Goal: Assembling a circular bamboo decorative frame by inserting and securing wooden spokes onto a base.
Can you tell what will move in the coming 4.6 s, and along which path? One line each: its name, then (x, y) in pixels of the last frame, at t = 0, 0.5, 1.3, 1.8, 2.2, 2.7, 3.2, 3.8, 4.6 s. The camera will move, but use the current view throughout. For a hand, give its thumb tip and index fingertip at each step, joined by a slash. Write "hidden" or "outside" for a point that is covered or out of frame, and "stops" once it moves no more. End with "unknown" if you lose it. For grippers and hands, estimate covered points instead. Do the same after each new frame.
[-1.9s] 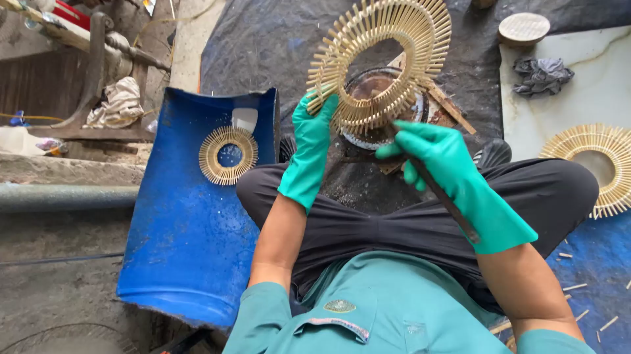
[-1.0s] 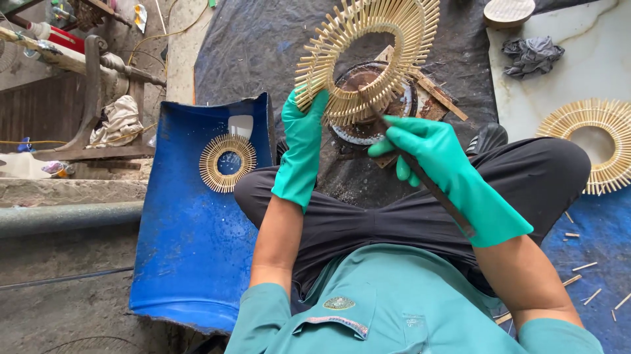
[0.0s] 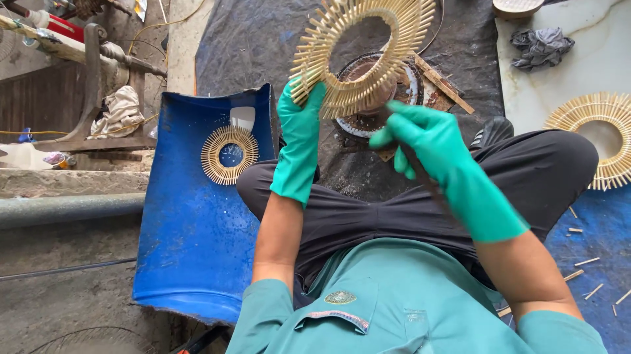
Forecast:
large bamboo spoked ring frame: (361, 48) (376, 47) (369, 50) (371, 45) (387, 50) (369, 46) (376, 40) (371, 42) (367, 45)
long dark metal file: (418, 167) (409, 144) (426, 162) (428, 161) (417, 141) (411, 151) (411, 139) (410, 149) (408, 155)
left hand: (321, 87)/(314, 73) (333, 86)/(322, 65) (323, 87)/(317, 73) (325, 82)/(317, 68) (333, 81)/(325, 61) (321, 84)/(313, 70) (330, 85)/(318, 67) (322, 83)/(316, 68) (322, 84)/(313, 70)
right hand: (393, 120)/(386, 106) (396, 121)/(385, 109) (403, 123)/(391, 111) (403, 124)/(392, 111) (405, 118)/(392, 104) (390, 130)/(380, 120) (401, 111)/(385, 103) (390, 126)/(379, 118) (389, 135)/(377, 123)

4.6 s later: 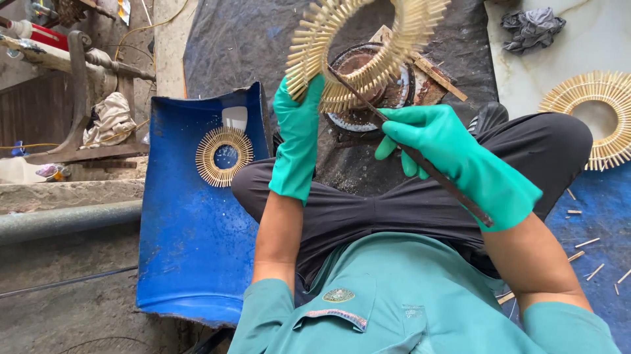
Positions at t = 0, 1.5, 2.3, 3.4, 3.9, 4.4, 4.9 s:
large bamboo spoked ring frame: (363, 37) (367, 45) (363, 36) (371, 47) (367, 51) (359, 55) (363, 109)
long dark metal file: (409, 148) (414, 138) (405, 148) (415, 141) (418, 149) (423, 136) (427, 117)
left hand: (318, 80)/(309, 66) (324, 89)/(316, 73) (326, 86)/(310, 60) (324, 92)/(313, 76) (316, 90)/(308, 78) (311, 93)/(302, 80) (343, 138)/(344, 128)
right hand: (389, 128)/(377, 117) (403, 109)/(389, 98) (395, 124)/(383, 112) (403, 112)/(388, 107) (406, 114)/(395, 104) (429, 120)/(416, 109) (435, 118)/(450, 102)

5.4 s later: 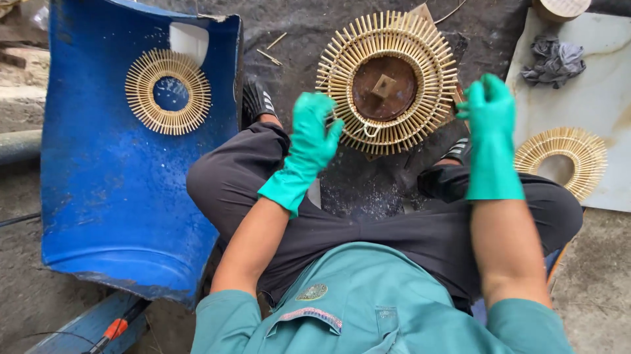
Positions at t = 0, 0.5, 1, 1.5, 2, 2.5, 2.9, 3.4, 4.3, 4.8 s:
large bamboo spoked ring frame: (385, 84) (388, 81) (387, 81) (387, 80) (392, 80) (394, 82) (390, 78) (393, 79) (396, 77) (399, 66)
left hand: (339, 124)/(334, 102) (340, 92)/(327, 76) (334, 98)/(321, 81) (378, 58)/(358, 54) (384, 49)/(369, 51) (351, 97)/(344, 67) (359, 90)/(349, 56) (359, 83)/(357, 63) (346, 83)/(352, 69) (390, 99)/(377, 43)
right hand: (472, 86)/(478, 77) (435, 79)/(446, 84) (432, 78)/(457, 78) (389, 54)/(417, 57) (390, 44)/(416, 56) (451, 11)/(453, 37) (407, 43)/(431, 53) (388, 46)/(413, 46) outside/(475, 3) (508, 39)/(509, 67)

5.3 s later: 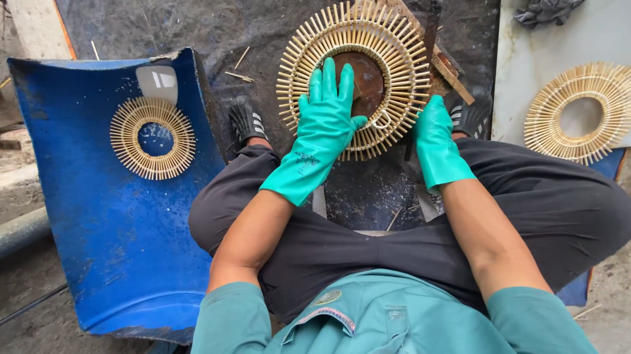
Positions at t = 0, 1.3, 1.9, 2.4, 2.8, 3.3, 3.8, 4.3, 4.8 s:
large bamboo spoked ring frame: (353, 82) (328, 76) (331, 87) (324, 86) (323, 81) (325, 72) (333, 75) (328, 77) (308, 84)
long dark metal file: (424, 77) (496, 95) (403, 80) (403, 80) (405, 74) (510, 64) (585, 60) (615, 62) (451, 75)
round brown wooden disc: (351, 88) (351, 88) (351, 88) (351, 88) (328, 93) (339, 85) (349, 89) (342, 93) (361, 110)
left hand: (366, 124)/(345, 66) (243, 95)/(236, 78) (267, 102)/(259, 85) (355, 126)/(332, 54) (338, 129)/(341, 49) (334, 115)/(356, 64) (341, 117)/(354, 50) (329, 91)/(321, 63) (256, 95)/(278, 79)
right hand: (426, 108)/(429, 107) (443, 62)/(428, 70) (389, 77)/(397, 84) (383, 78)/(390, 85) (390, 82)/(395, 89) (472, 21)/(452, 35) (548, 5)/(510, 21) (580, 1)/(543, 33) (432, 44)/(417, 52)

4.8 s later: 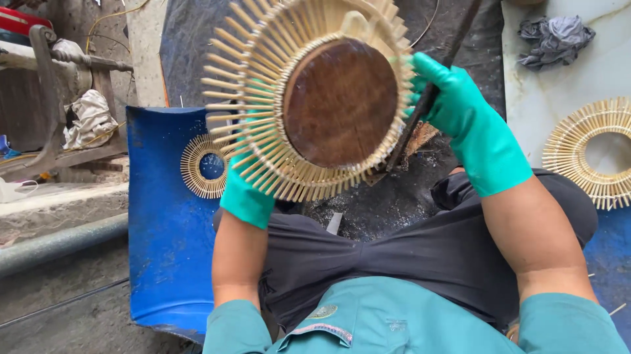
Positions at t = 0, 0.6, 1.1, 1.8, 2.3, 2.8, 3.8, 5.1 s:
large bamboo spoked ring frame: (320, 98) (358, 112) (365, 113) (364, 121) (364, 120) (369, 115) (378, 121) (366, 116)
long dark metal file: (437, 81) (451, 79) (474, 88) (426, 54) stops
round brown wooden disc: (341, 102) (350, 112) (360, 115) (358, 123) (358, 120) (365, 115) (371, 123) (361, 117)
left hand: (279, 108)/(300, 98) (314, 111)/(309, 109) (318, 118)/(305, 112) (317, 124)/(310, 120) (359, 77)/(350, 74) (360, 76)/(360, 72) (345, 87)/(346, 81) (336, 103)/(310, 83)
right hand: (422, 59)/(413, 68) (422, 75)/(422, 83) (452, 92)/(485, 89) (411, 91)/(424, 99) (367, 76)/(387, 71) (377, 70)/(394, 73) (402, 40)/(423, 47) (408, 72)/(429, 82)

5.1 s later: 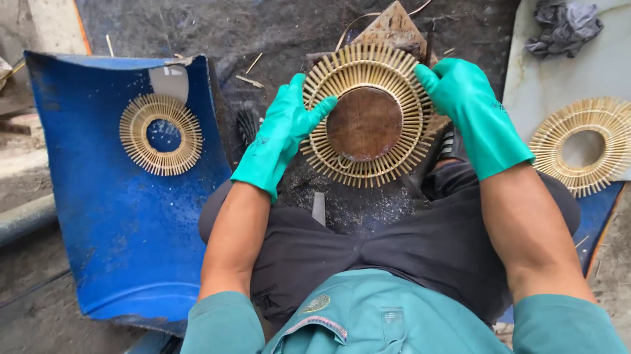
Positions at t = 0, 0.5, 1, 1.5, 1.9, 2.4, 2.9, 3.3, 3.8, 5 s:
large bamboo spoked ring frame: (366, 117) (368, 113) (365, 111) (378, 108) (373, 112) (382, 108) (367, 112) (372, 103) (377, 112) (372, 111)
round brown wooden disc: (364, 124) (368, 122) (363, 120) (377, 116) (371, 120) (378, 116) (366, 120) (370, 110) (373, 119) (371, 117)
left hand: (334, 101)/(301, 69) (370, 116)/(338, 59) (361, 106)/(326, 50) (373, 110)/(348, 52) (366, 119)/(337, 57) (353, 102)/(317, 55) (359, 103)/(320, 51) (373, 105)/(359, 44) (364, 100)/(336, 47) (367, 115)/(336, 50)
right hand: (418, 70)/(437, 83) (376, 67)/(408, 65) (414, 59)/(437, 70) (398, 47)/(427, 53) (404, 69)/(437, 75) (463, 42)/(485, 57) (404, 64)/(427, 73) (386, 50)/(414, 51) (459, 27)/(473, 61) (401, 57)/(429, 65)

